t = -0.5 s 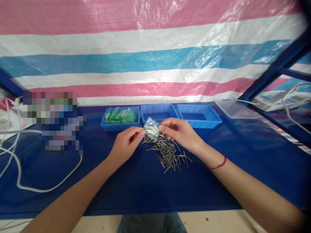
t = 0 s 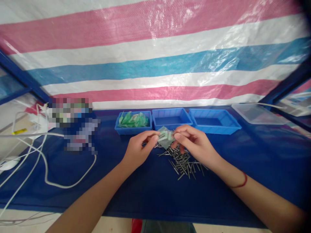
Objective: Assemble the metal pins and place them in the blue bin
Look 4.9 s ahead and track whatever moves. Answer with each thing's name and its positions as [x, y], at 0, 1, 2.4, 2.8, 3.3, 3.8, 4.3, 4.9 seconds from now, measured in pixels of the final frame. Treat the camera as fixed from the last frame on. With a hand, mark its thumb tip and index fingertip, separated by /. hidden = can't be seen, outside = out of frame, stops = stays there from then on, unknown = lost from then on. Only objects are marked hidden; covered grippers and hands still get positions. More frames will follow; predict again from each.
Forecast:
small clear bag of green parts: [165, 137] [132, 118] [130, 119] [130, 119] [130, 119] [130, 119] [130, 119] hidden
small clear bag of green parts: hidden [186, 151] hidden [181, 148] [180, 140] [170, 138] [172, 138] [142, 117]
left hand: [156, 138]/[159, 135] [130, 122]/[129, 118] [179, 170]/[179, 165] [176, 166]/[177, 160] [170, 149]/[166, 138] [162, 139]/[161, 140] [160, 136]/[161, 133] [134, 122]/[131, 114]
right hand: [175, 137]/[175, 137] [189, 138]/[187, 141] [184, 147]/[183, 149] [186, 145]/[189, 149] [185, 137]/[186, 135] [177, 141]/[178, 143] [181, 134]/[172, 133] [182, 132]/[181, 124]

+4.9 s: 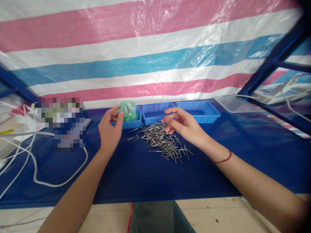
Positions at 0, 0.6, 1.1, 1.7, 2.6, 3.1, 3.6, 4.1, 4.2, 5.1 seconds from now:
pile of metal pins: [165, 141] [165, 141] [165, 141] [163, 139] [159, 139] [160, 140] [166, 140] stops
left hand: [122, 115]/[119, 109] [126, 118]/[124, 109] [125, 118]/[124, 109] [153, 145]/[145, 128] [157, 144]/[149, 128] [157, 141]/[155, 132] [172, 162]/[168, 137] [170, 159]/[167, 138] [170, 158]/[167, 137] [165, 156]/[160, 133]
right hand: [166, 121]/[166, 115] [166, 122]/[165, 116] [169, 119]/[168, 117] [169, 150]/[168, 128] [161, 149]/[157, 131] [159, 143]/[155, 136] [163, 121]/[159, 117] [170, 119]/[169, 108] [175, 118]/[178, 109] [178, 147]/[174, 134]

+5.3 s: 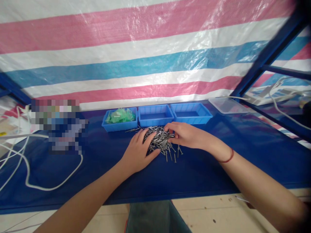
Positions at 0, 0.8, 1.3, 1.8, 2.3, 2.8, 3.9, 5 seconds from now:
metal pin: hidden hidden [157, 132] [156, 131] [155, 132] [163, 117] hidden hidden
metal pin: hidden hidden hidden hidden hidden hidden [156, 135] [157, 116]
left hand: [159, 151]/[156, 134] [166, 152]/[156, 129] [154, 136]/[155, 134] [153, 136]/[154, 134] [152, 135]/[151, 131] [154, 140]/[157, 138] [154, 139]/[155, 138] [156, 140]/[156, 134]
right hand: [169, 140]/[166, 134] [164, 136]/[162, 137] [160, 133]/[156, 132] [159, 133]/[158, 132] [158, 135]/[155, 136] [166, 117]/[166, 117] [159, 139]/[158, 143] [161, 117]/[160, 118]

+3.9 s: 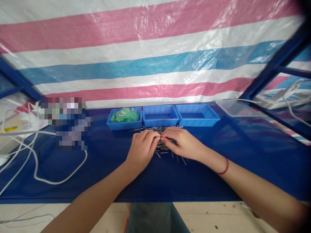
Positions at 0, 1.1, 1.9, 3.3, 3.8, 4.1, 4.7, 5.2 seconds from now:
metal pin: [161, 136] [162, 116] hidden hidden hidden hidden hidden hidden
left hand: [158, 139]/[159, 139] [160, 141]/[160, 134] [161, 140]/[162, 140] [156, 135]/[156, 135] [161, 144]/[164, 144] [154, 145]/[160, 142] [161, 151]/[161, 151] [155, 136]/[156, 138]
right hand: [163, 140]/[162, 143] [166, 118]/[165, 118] [164, 135]/[160, 136] [162, 136]/[158, 135] [168, 120]/[169, 117] [167, 126]/[165, 127] [164, 133]/[162, 135] [161, 136]/[162, 137]

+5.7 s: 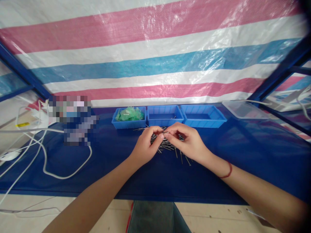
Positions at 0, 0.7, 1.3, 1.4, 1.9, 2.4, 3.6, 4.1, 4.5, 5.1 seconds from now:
metal pin: [164, 131] [168, 115] hidden hidden hidden hidden hidden hidden hidden hidden
metal pin: hidden hidden hidden hidden hidden [163, 134] [165, 119] hidden hidden hidden
left hand: [162, 136]/[163, 134] [163, 137]/[161, 127] [165, 150]/[166, 150] [165, 149]/[166, 150] [166, 151]/[165, 150] [163, 136]/[164, 137] [162, 135]/[161, 127] [175, 156]/[178, 155] [173, 153]/[173, 154] [168, 138]/[169, 138]
right hand: [167, 135]/[165, 135] [171, 120]/[168, 118] [169, 131]/[165, 132] [169, 132]/[165, 133] [167, 134]/[164, 136] [166, 135]/[166, 135] [170, 124]/[166, 123] [170, 125]/[168, 123] [168, 132]/[165, 132] [172, 129]/[168, 126]

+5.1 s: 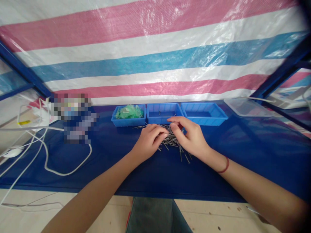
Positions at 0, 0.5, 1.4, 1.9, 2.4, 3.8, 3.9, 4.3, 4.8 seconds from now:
metal pin: [168, 133] [163, 128] [162, 129] [169, 109] hidden hidden hidden hidden hidden
metal pin: hidden hidden hidden hidden hidden hidden hidden [172, 149] [162, 129]
left hand: [167, 136]/[168, 136] [162, 131]/[164, 131] [160, 133]/[159, 133] [162, 133]/[162, 125] [168, 147]/[170, 145] [172, 149]/[170, 147] [171, 149]/[171, 148] [171, 146]/[171, 145] [160, 130]/[163, 127]
right hand: [172, 127]/[167, 124] [167, 131]/[165, 131] [168, 131]/[164, 131] [174, 114]/[172, 115] [171, 124]/[170, 125] [168, 131]/[165, 132] [168, 131]/[165, 132] [168, 131]/[165, 132] [166, 133]/[162, 132]

